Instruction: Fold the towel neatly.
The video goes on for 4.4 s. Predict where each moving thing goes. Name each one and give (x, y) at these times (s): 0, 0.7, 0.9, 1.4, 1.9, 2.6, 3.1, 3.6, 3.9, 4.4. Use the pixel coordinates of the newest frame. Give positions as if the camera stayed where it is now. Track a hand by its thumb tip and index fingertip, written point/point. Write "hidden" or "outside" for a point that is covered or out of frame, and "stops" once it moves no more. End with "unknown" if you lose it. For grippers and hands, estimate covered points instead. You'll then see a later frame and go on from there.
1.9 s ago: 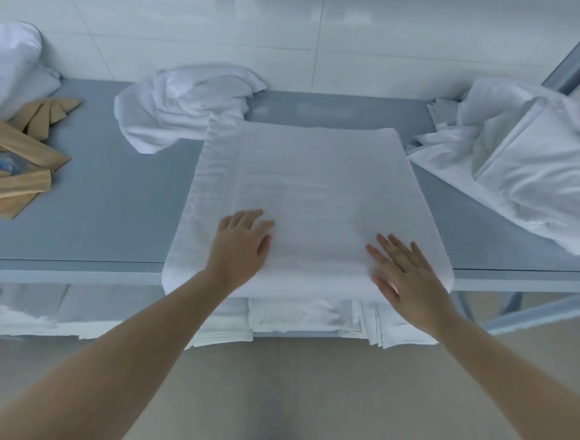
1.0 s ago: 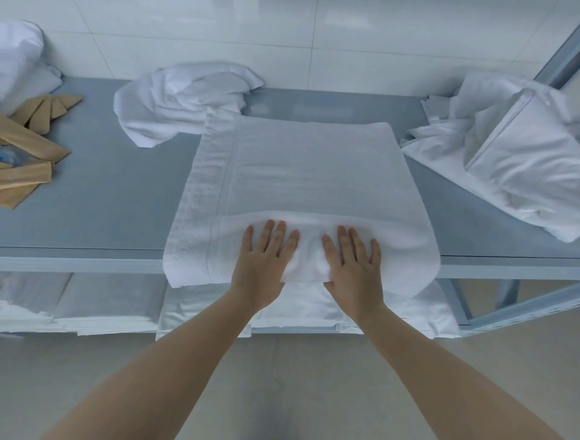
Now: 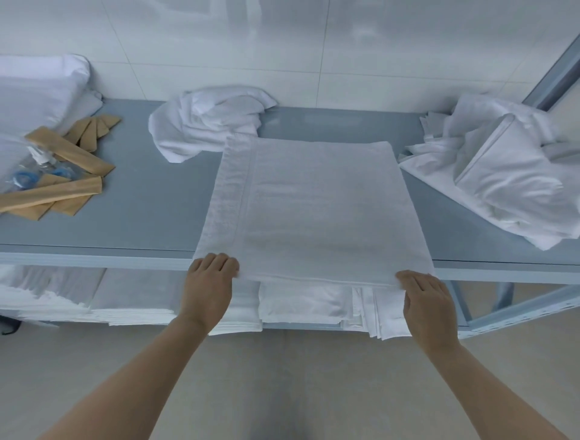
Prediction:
white towel: (314, 210) (325, 219) (330, 229) (315, 209) (314, 222) (309, 220) (298, 218) (317, 217) (315, 215) (317, 211)
left hand: (218, 278)/(231, 273) (193, 246)/(202, 248) (201, 219)/(190, 233) (226, 158)/(213, 161) (253, 173)/(242, 178) (334, 170)/(322, 173) (339, 164)/(333, 166) (266, 171)/(256, 169) (243, 166)/(232, 170) (257, 176)/(260, 176)
right hand: (418, 299)/(403, 278) (463, 270)/(457, 261) (463, 234)/(461, 237) (429, 165)/(426, 168) (359, 177)/(370, 178) (380, 173)/(387, 175) (367, 165)/(371, 159) (281, 172)/(278, 163) (263, 162)/(270, 165) (262, 175)/(259, 175)

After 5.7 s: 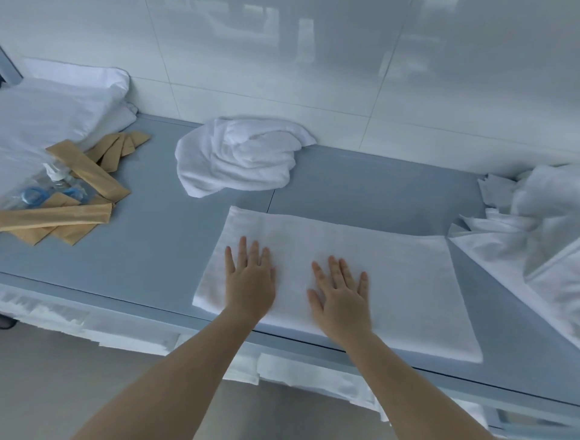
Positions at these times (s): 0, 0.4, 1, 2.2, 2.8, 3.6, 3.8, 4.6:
white towel: (340, 281) (335, 280) (334, 279) (343, 281) (375, 312) (365, 295) (361, 287) (368, 288)
left hand: (272, 266)/(264, 244) (337, 287)/(320, 255) (343, 279)/(326, 255) (351, 281)/(344, 249) (362, 277)/(371, 248) (346, 223)/(335, 204) (345, 221)/(333, 204) (351, 218)/(338, 192)
right hand: (311, 288)/(315, 260) (343, 294)/(348, 265) (390, 286)/(397, 269) (410, 291)/(426, 264) (377, 276)/(384, 248) (362, 236)/(360, 216) (350, 217)/(347, 200) (391, 216)/(405, 205)

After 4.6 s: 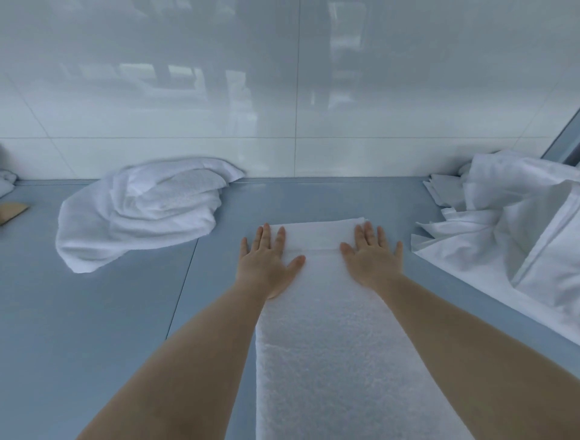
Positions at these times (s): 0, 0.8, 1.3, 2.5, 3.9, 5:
white towel: (340, 340) (336, 338) (344, 317) (339, 302) (374, 376) (348, 335)
left hand: (299, 254)/(279, 226) (305, 283)/(295, 257) (315, 265)/(294, 238) (315, 314)/(301, 289) outside (279, 296)/(281, 310)
right hand: (346, 241)/(359, 224) (311, 281)/(318, 252) (362, 250)/(367, 231) (376, 309)/(378, 277) outside (405, 290)/(406, 307)

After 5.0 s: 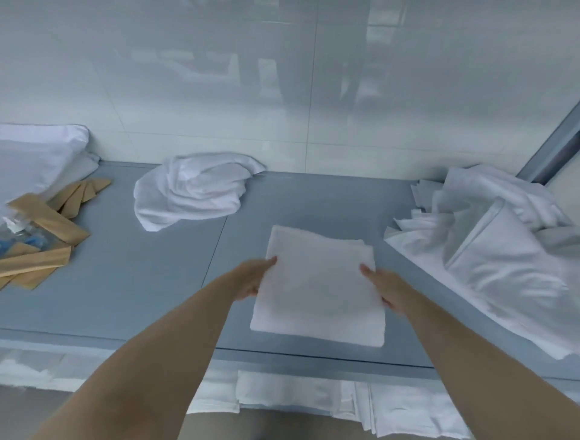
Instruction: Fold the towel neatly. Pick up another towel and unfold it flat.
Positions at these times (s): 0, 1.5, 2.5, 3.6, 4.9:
white towel: (319, 287) (317, 292) (328, 312) (369, 301) (398, 294)
left hand: (276, 257)/(278, 267) (309, 286)/(294, 259) (315, 282)/(302, 252) (355, 302)/(337, 272) (122, 305)/(117, 280)
right hand: (362, 263)/(363, 275) (336, 283)/(348, 263) (351, 274)/(359, 251) (388, 300)/(394, 277) (180, 315)/(197, 298)

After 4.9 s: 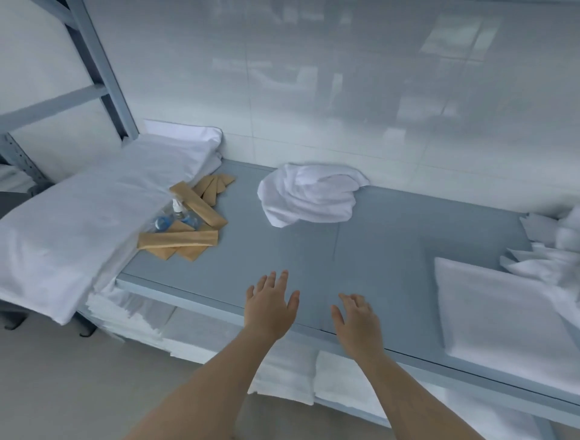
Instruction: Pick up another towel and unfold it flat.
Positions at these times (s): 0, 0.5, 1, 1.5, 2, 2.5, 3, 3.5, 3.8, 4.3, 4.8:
white towel: (310, 193) (310, 193) (310, 193) (309, 200) (314, 234) (311, 265) (312, 270) (325, 262) (327, 261) (302, 250) (291, 258)
left hand: (295, 287)/(283, 266) (259, 252)/(253, 234) (286, 232)/(282, 211) (293, 236)/(291, 217) (291, 283)/(292, 260) (279, 324)/(284, 294) (263, 322)/(271, 314) (311, 261)/(311, 262) (330, 221)/(318, 235) (288, 162)/(289, 184) (236, 145)/(231, 169)
right hand: (335, 304)/(341, 292) (290, 266)/(300, 258) (308, 236)/(318, 222) (302, 237)/(311, 221) (304, 286)/(316, 266) (295, 327)/(309, 304) (324, 319)/(321, 312) (314, 277)/(325, 269) (353, 251)/(349, 243) (371, 267)/(369, 271) (373, 276)/(381, 285)

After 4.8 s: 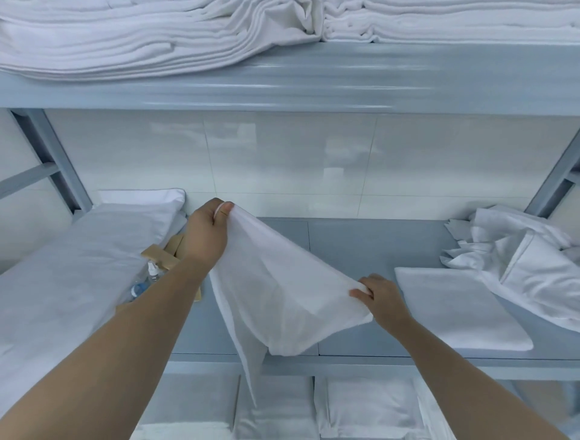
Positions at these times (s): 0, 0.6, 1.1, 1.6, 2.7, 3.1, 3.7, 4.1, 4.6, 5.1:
white towel: (281, 290) (282, 286) (296, 308) (321, 284) (330, 297) (331, 315) (316, 291) (311, 304) (296, 317) (255, 310)
left hand: (226, 202)/(225, 222) (183, 209)/(185, 230) (302, 231)/(302, 244) (266, 246)/(274, 250) (265, 250)/(269, 256) (317, 247)/(324, 236) (298, 227)/(303, 227) (300, 232)/(299, 236) (289, 240)/(292, 238) (246, 212)/(252, 217)
right hand: (352, 290)/(360, 296) (381, 262)/(394, 276) (300, 251)/(309, 250) (361, 216)/(372, 233) (357, 230)/(363, 242) (348, 244)/(337, 235) (369, 263)/(376, 268) (340, 242)/(342, 247) (296, 254)/(284, 248) (266, 239)/(276, 242)

